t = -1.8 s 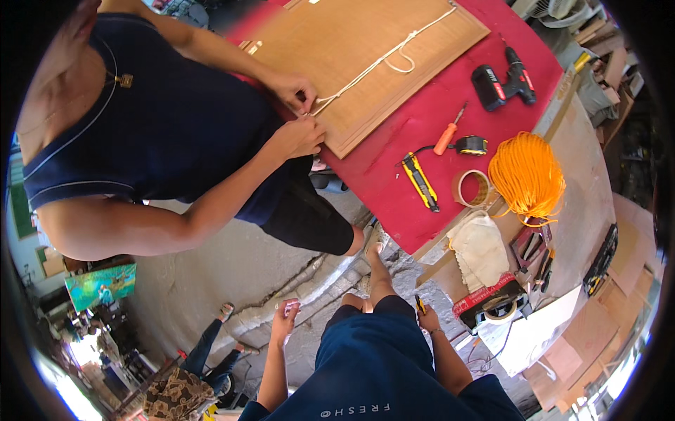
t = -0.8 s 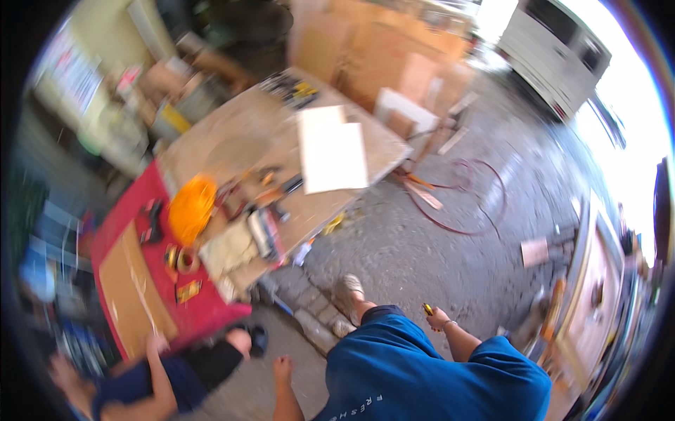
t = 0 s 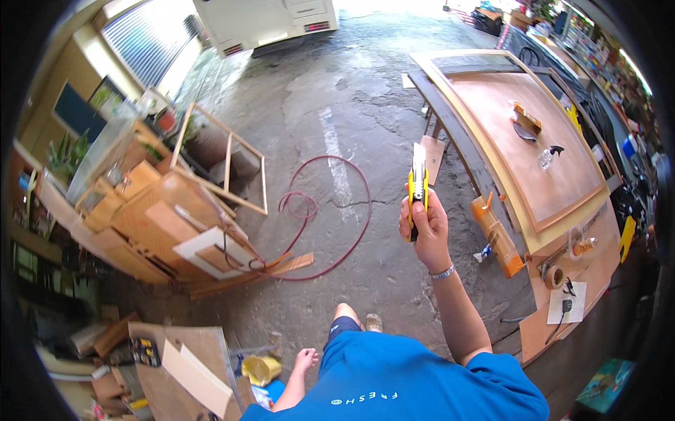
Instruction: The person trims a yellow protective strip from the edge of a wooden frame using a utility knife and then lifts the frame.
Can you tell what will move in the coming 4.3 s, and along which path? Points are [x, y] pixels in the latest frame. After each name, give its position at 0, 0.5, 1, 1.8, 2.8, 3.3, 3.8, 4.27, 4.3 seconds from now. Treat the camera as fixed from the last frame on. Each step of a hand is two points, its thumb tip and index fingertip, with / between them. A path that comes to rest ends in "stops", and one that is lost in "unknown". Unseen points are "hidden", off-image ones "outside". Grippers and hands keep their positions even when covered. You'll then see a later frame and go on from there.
yellow and black utility knife: [418, 192] [399, 73] [393, 36] [407, 11] [440, 34] [442, 42] [438, 49] [427, 58] [427, 58]
left hand: [314, 349]/[314, 351] [303, 223]/[303, 228] [327, 133]/[326, 137] [328, 47]/[327, 49] [457, 42]/[456, 44] [482, 51]/[481, 55] [520, 66]/[517, 67] [530, 67]/[526, 71] [530, 67]/[527, 70]
right hand: [418, 200]/[409, 192] [400, 73]/[394, 75] [393, 36]/[391, 37] [411, 9]/[412, 11] [441, 32]/[445, 39] [443, 42]/[442, 46] [436, 48]/[432, 51] [425, 56]/[419, 61] [425, 57]/[418, 61]

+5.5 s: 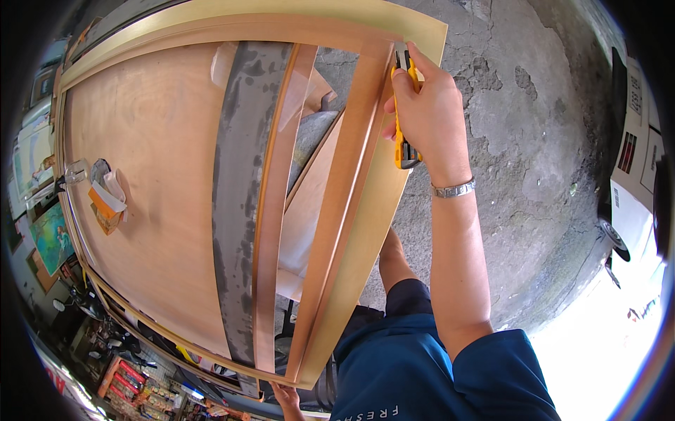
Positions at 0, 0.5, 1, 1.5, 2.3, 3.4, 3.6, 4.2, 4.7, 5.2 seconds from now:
yellow and black utility knife: [405, 107] [403, 107] [403, 108] [402, 109] [400, 122] [393, 145] [391, 152] [386, 172] [382, 188] [392, 160]
right hand: [405, 77]/[409, 58] [404, 77]/[408, 57] [398, 73]/[409, 49] [397, 75]/[408, 50] [398, 92]/[404, 69] [390, 118]/[398, 91] [385, 125]/[397, 92] [380, 147]/[393, 111] [374, 164]/[389, 127] [376, 143]/[393, 104]

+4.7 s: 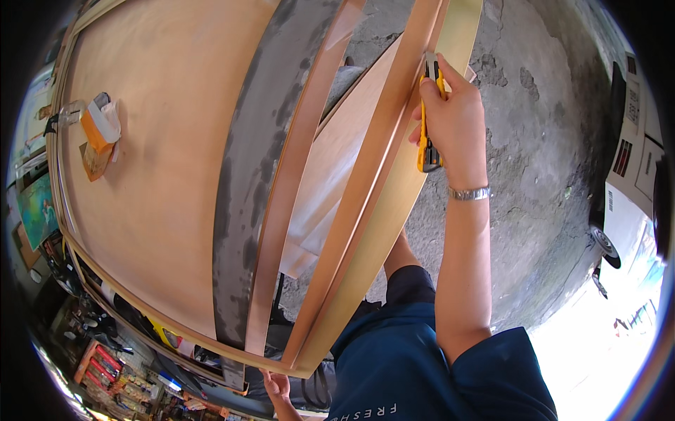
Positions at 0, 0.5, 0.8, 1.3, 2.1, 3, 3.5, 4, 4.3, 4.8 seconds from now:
yellow and black utility knife: [429, 114] [436, 93] [433, 97] [431, 101] [424, 125] [412, 156] [404, 174] [396, 192] [390, 204] [384, 220]
right hand: [427, 83]/[437, 59] [428, 66]/[440, 42] [425, 72]/[436, 47] [422, 75]/[436, 49] [413, 102]/[431, 72] [403, 136]/[423, 101] [396, 155]/[415, 117] [388, 178]/[405, 143] [382, 190]/[402, 152] [375, 208]/[395, 171]

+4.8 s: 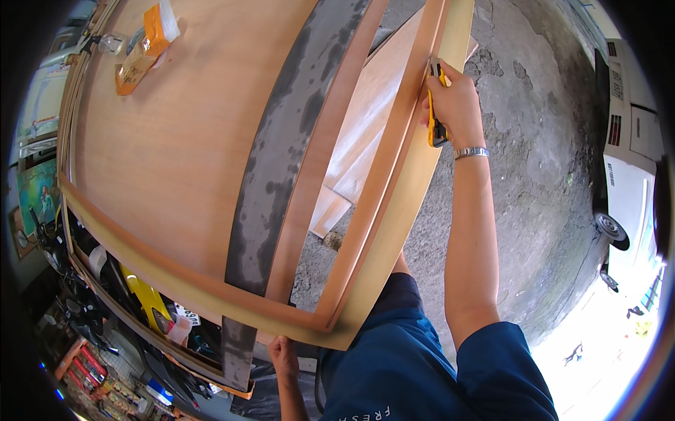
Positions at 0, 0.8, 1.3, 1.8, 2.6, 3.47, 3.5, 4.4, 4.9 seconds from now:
yellow and black utility knife: [437, 102] [429, 127] [426, 129] [426, 136] [414, 169] [399, 205] [399, 207] [380, 247] [369, 269]
right hand: [431, 79]/[440, 61] [426, 104]/[432, 83] [426, 108]/[431, 90] [426, 114]/[431, 96] [415, 148]/[421, 126] [400, 188]/[409, 162] [400, 190]/[408, 164] [381, 234]/[392, 206] [370, 259]/[380, 231]

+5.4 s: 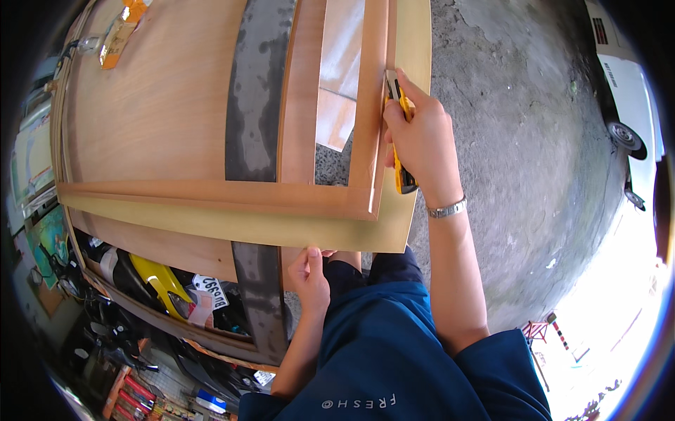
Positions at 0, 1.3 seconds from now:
yellow and black utility knife: [400, 132] [392, 189]
right hand: [396, 107]/[397, 86] [387, 167]/[392, 139]

